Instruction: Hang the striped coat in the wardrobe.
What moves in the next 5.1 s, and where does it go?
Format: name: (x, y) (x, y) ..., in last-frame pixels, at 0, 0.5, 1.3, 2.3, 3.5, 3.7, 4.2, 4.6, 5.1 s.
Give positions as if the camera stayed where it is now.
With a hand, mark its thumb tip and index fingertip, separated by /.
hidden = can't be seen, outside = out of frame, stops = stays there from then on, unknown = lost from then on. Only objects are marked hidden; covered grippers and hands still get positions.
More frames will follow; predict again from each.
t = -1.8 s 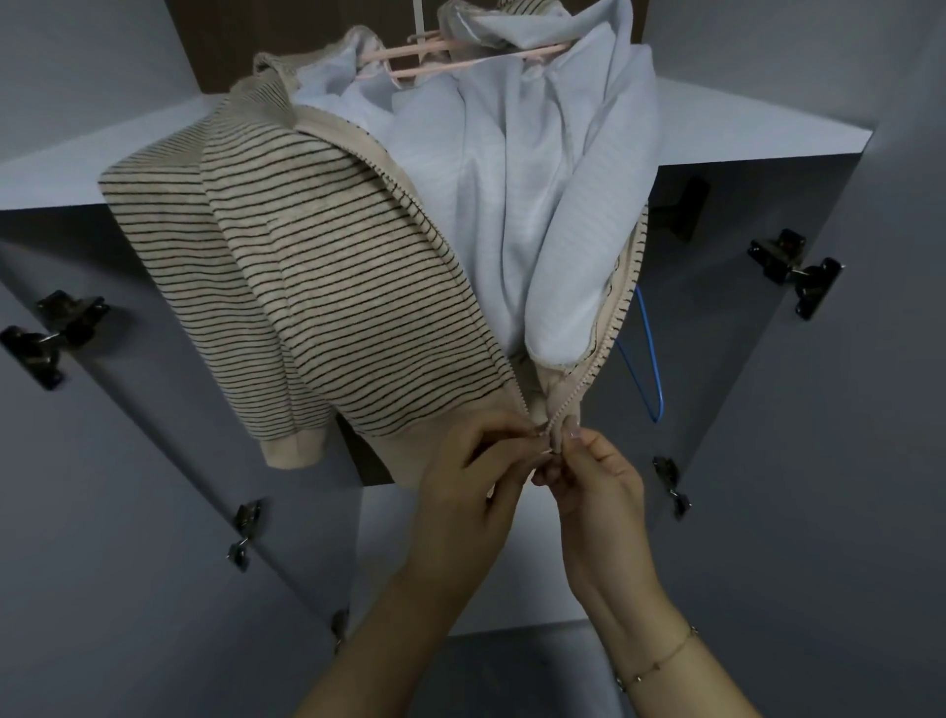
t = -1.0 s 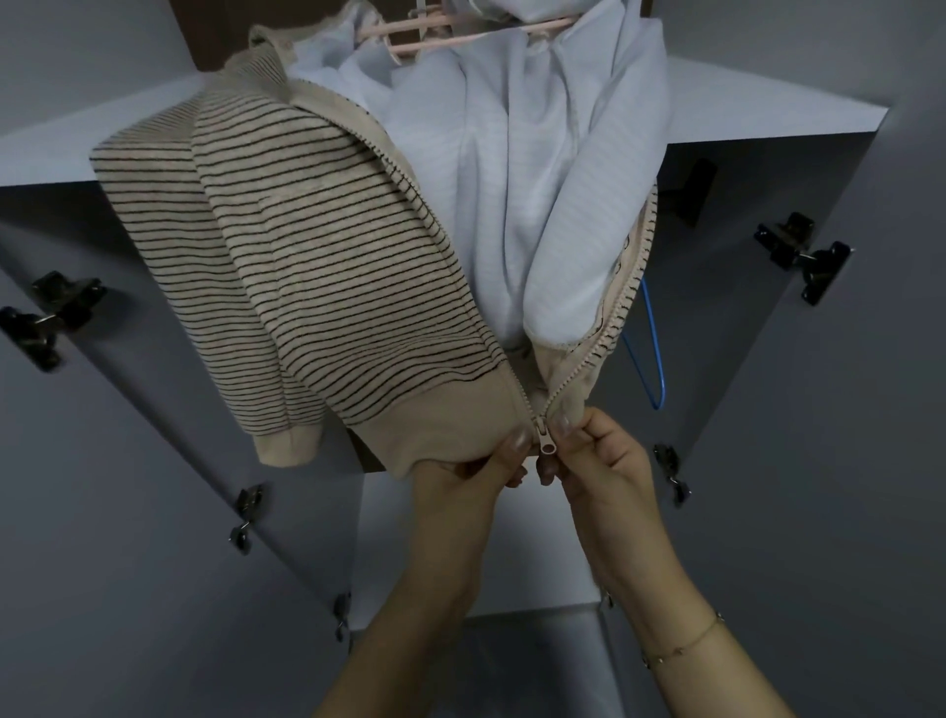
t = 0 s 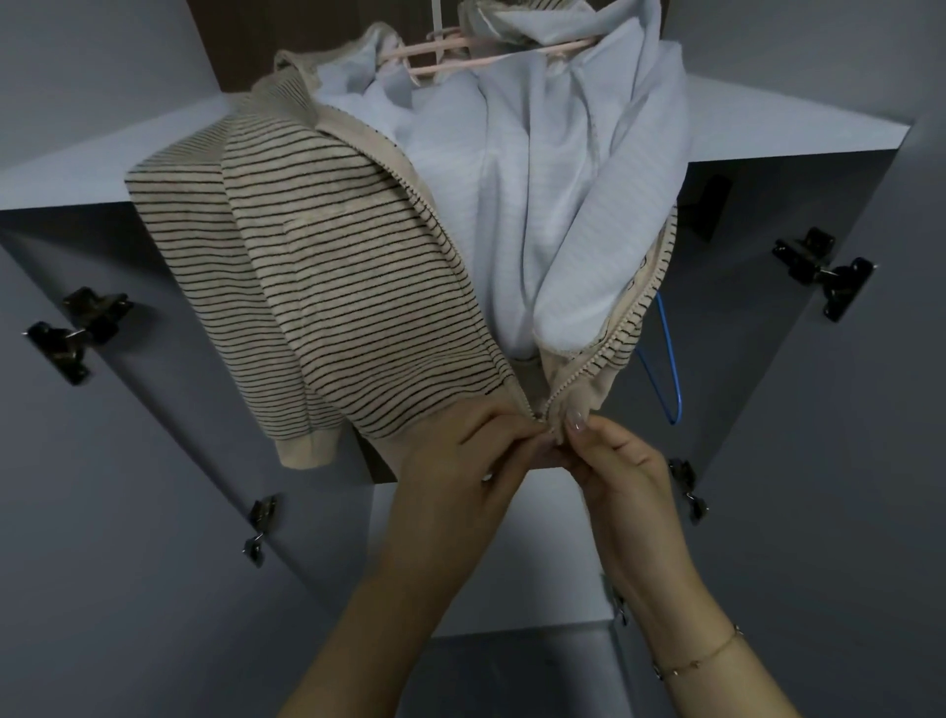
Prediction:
beige striped hooded coat: (421, 264) (422, 263) (413, 235) (396, 266) (407, 251) (411, 248) (409, 258) (404, 252) (403, 264)
left hand: (542, 433)/(536, 424) (539, 404)/(539, 414) (508, 283)/(510, 293) (421, 16)/(434, 44) (419, 63)/(432, 84) (434, 77)/(440, 97) (401, 70)/(421, 83) (425, 64)/(433, 85) outside/(359, 26)
right hand: (568, 419)/(542, 425) (537, 431)/(528, 410) (520, 369)/(571, 376) (476, 309)/(531, 351) outside/(576, 39) outside outside (414, 159)/(490, 163) (362, 129)/(439, 127)

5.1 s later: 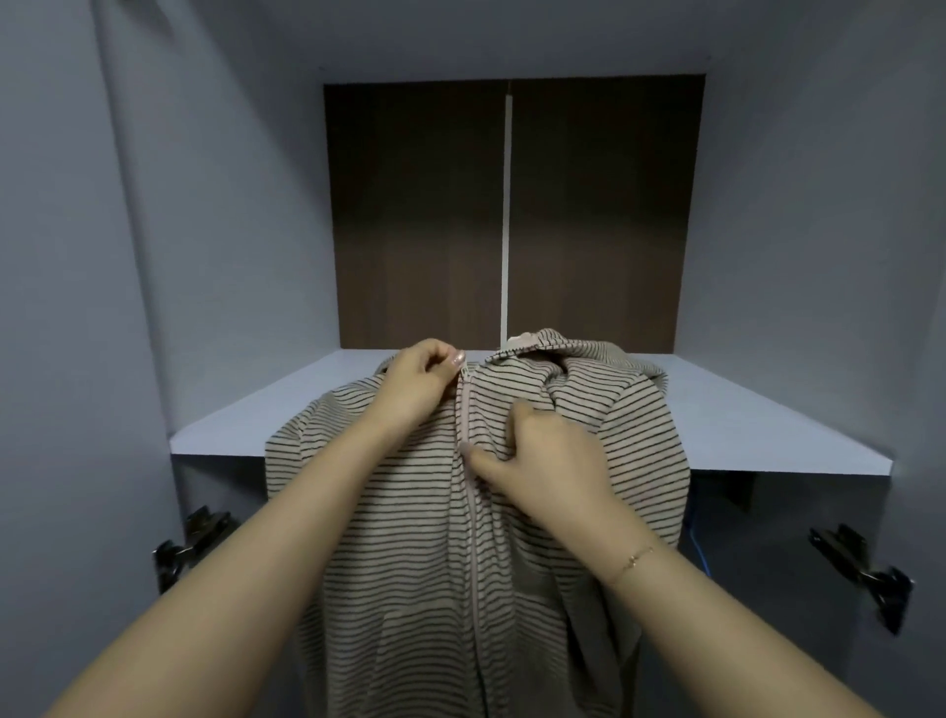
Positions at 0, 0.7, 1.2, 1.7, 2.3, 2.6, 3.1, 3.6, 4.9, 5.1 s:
beige striped hooded coat: (473, 533) (470, 514) (476, 516) (480, 537) (485, 674) outside outside outside outside outside
pink plastic hanger: (513, 365) (513, 365) (513, 365) (513, 365) (597, 500) (640, 704) outside outside outside outside
left hand: (460, 351)/(464, 363) (448, 332)/(453, 345) (428, 392)/(431, 401) (365, 396)/(367, 407) (397, 502)/(411, 505) outside outside outside (458, 633)/(467, 639) (492, 643)/(488, 636)
right hand: (461, 438)/(513, 436) (456, 392)/(469, 399) (485, 401)/(503, 350) (519, 423)/(529, 376) (592, 476)/(594, 525) (660, 606)/(643, 630) (675, 712)/outside outside outside outside

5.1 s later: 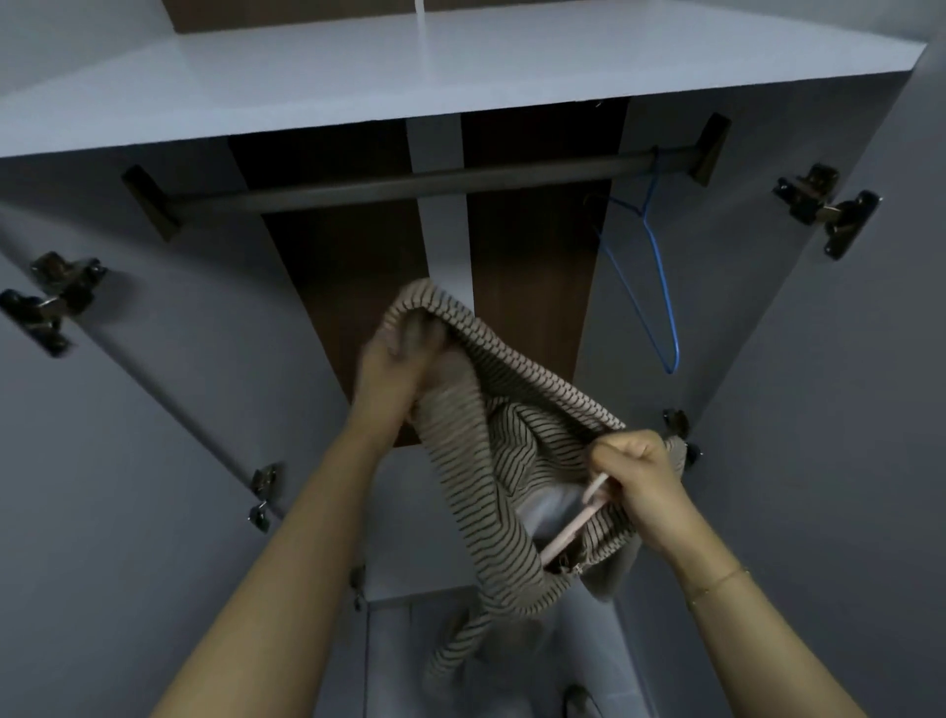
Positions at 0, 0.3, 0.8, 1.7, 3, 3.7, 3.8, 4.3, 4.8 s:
beige striped hooded coat: (510, 481) (528, 564) (573, 574) (521, 532) (571, 371) (560, 353) (572, 359) stops
pink plastic hanger: (585, 515) (591, 516) (594, 484) (542, 428) (606, 196) (589, 212) (589, 212) (589, 212) hidden
left hand: (446, 335)/(441, 331) (458, 509)/(461, 494) (545, 552)/(536, 504) (472, 431)/(460, 446) (507, 302)/(517, 278) (516, 365)/(520, 335) (516, 387)/(512, 349) (568, 630)/(581, 556) outside
right hand: (583, 457)/(604, 490) (590, 449)/(606, 479) (619, 400)/(632, 426) (631, 450)/(638, 467) (618, 230)/(626, 240) (601, 364)/(604, 315) (606, 391)/(615, 340) outside/(728, 623) outside

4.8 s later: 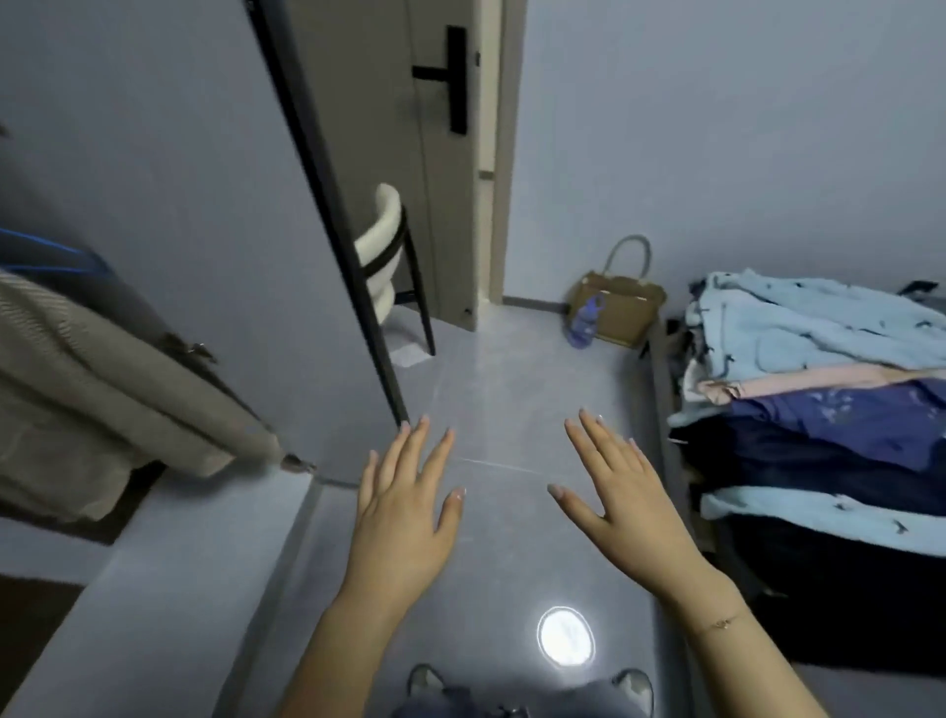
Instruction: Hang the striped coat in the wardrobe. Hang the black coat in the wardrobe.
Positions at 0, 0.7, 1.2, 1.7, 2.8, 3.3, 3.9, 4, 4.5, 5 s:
black coat: (843, 592) (843, 592) (843, 592) (843, 592) (866, 674) (852, 664) (853, 713) (859, 716) (861, 708) (941, 673)
left hand: (457, 480)/(448, 418) outside outside outside outside outside outside outside outside outside
right hand: (555, 484)/(569, 412) outside outside outside outside outside outside outside outside outside

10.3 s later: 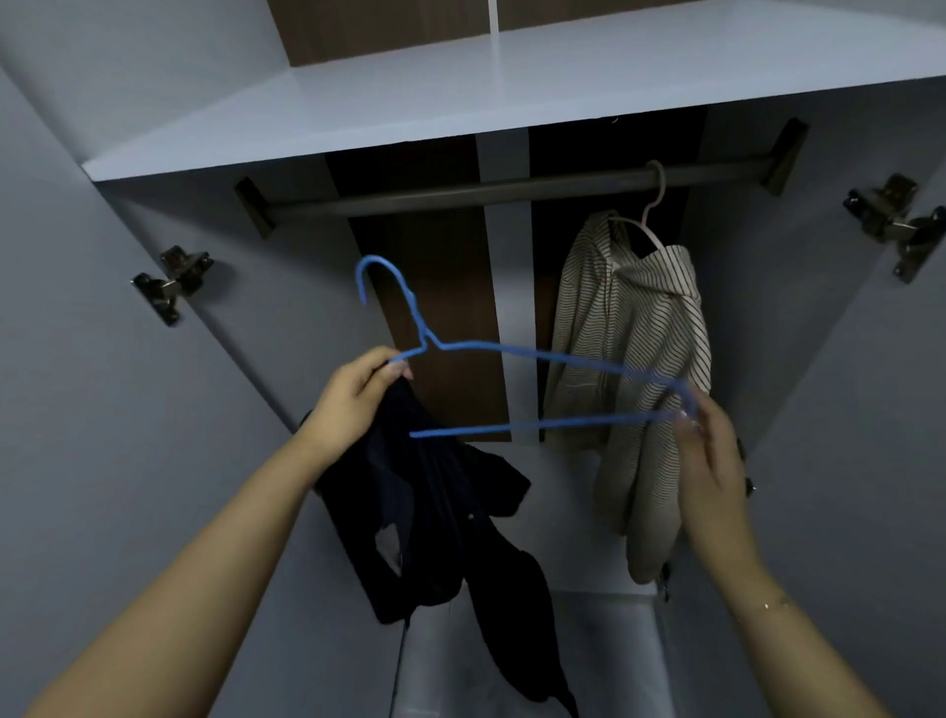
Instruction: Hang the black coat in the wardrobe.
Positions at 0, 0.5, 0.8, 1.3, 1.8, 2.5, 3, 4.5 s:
black coat: (436, 518) (379, 482) (336, 492) (424, 498) (467, 506) (442, 499) (435, 493) (417, 511)
blue wire hanger: (443, 370) (359, 299) (301, 317) (337, 416) (373, 379) (463, 407) (449, 407) (416, 374)
left hand: (398, 363)/(410, 377) (324, 311)/(342, 333) (256, 327)/(277, 349) (284, 417)/(302, 429) (318, 378)/(330, 392) (395, 389)/(412, 386) (377, 388)/(393, 388) (347, 358)/(372, 353)
right hand: (680, 413)/(671, 384) (425, 495)/(424, 459) (385, 489)/(396, 513) (540, 354)/(582, 370) (662, 371)/(670, 384) (641, 310)/(664, 344) (642, 291)/(651, 328) (671, 355)/(641, 354)

